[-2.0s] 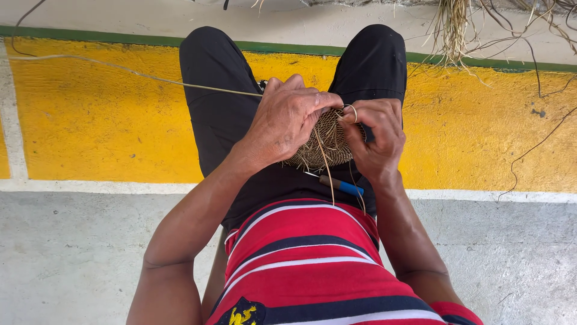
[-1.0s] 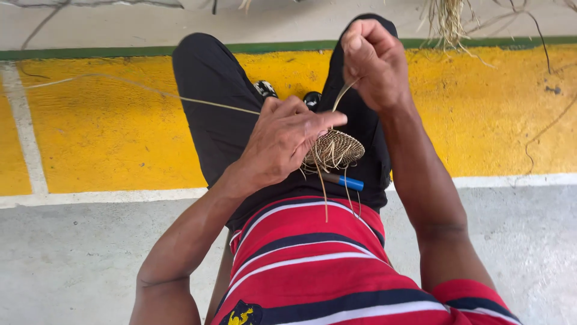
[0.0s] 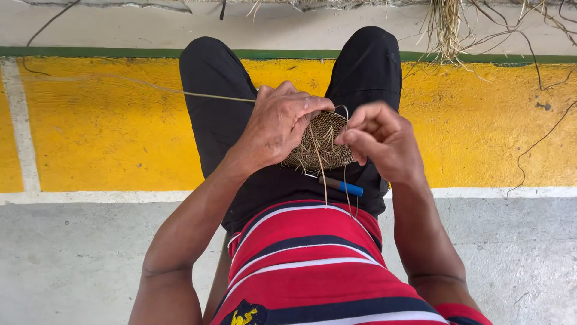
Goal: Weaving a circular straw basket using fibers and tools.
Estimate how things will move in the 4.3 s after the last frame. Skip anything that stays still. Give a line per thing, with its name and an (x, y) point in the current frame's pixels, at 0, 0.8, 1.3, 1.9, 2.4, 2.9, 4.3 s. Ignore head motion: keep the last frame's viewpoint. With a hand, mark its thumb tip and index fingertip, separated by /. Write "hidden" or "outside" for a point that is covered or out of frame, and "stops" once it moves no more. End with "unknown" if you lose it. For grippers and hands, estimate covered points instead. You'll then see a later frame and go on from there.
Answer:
round woven straw basket: (319, 140) (318, 141) (314, 143) (320, 160) (322, 145) stops
thin straw weaving strand: (346, 126) (349, 112) (338, 115) (333, 148) (327, 96) (333, 112) (336, 124)
left hand: (314, 119)/(332, 107) (315, 117)/(333, 106) (312, 117)/(332, 103) (316, 148)/(313, 140) (317, 121)/(323, 114) (323, 116)/(327, 113) (318, 117)/(335, 111)
right hand: (352, 133)/(351, 127) (340, 118)/(345, 114) (328, 118)/(334, 116) (331, 138)/(326, 140) (334, 94)/(327, 92) (334, 80)/(351, 86) (345, 102)/(337, 96)

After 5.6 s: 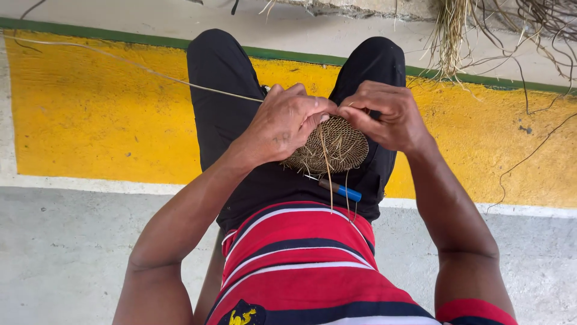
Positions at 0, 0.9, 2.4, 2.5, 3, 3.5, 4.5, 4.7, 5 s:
round woven straw basket: (327, 144) (321, 144) (330, 154) (327, 155) (318, 145) (308, 142) (311, 121) (312, 106) (317, 113)
thin straw weaving strand: (343, 116) (340, 120) (340, 123) (337, 124) (348, 179) (351, 184) (352, 151) (365, 146) (374, 152)
left hand: (325, 119)/(336, 113) (326, 120)/(341, 109) (334, 137)/(331, 131) (332, 132)/(328, 128) (312, 119)/(330, 108) (315, 132)/(316, 98) (308, 89)/(305, 87) (303, 71)/(301, 69) (307, 85)/(305, 83)
right hand: (344, 113)/(344, 114) (341, 124)/(349, 119) (338, 126)/(344, 132) (336, 125)/(341, 129) (336, 125)/(333, 114) (334, 123)/(330, 111) (351, 177)/(346, 166) (324, 194)/(323, 177) (331, 195)/(334, 182)

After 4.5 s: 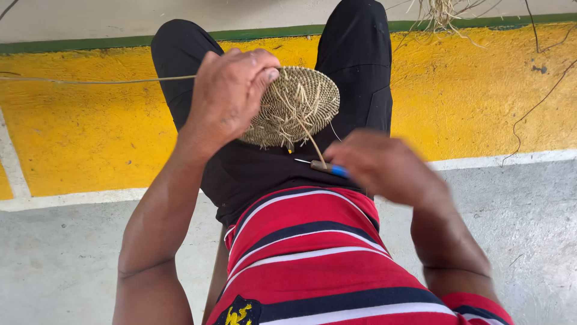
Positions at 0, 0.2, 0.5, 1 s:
round woven straw basket: (287, 107) (285, 90) (292, 97) (290, 108)
blue-handled awl: (330, 169) (326, 170) (333, 181) (330, 128)
thin straw weaving strand: (334, 132) (346, 125) (357, 130) hidden
left hand: (277, 73)/(276, 71) (268, 54)/(267, 53) (276, 69)/(274, 67) (277, 90)/(274, 83)
right hand: (338, 159)/(332, 148) (317, 180)/(313, 162) (321, 180)/(324, 166) (311, 124)/(314, 97)

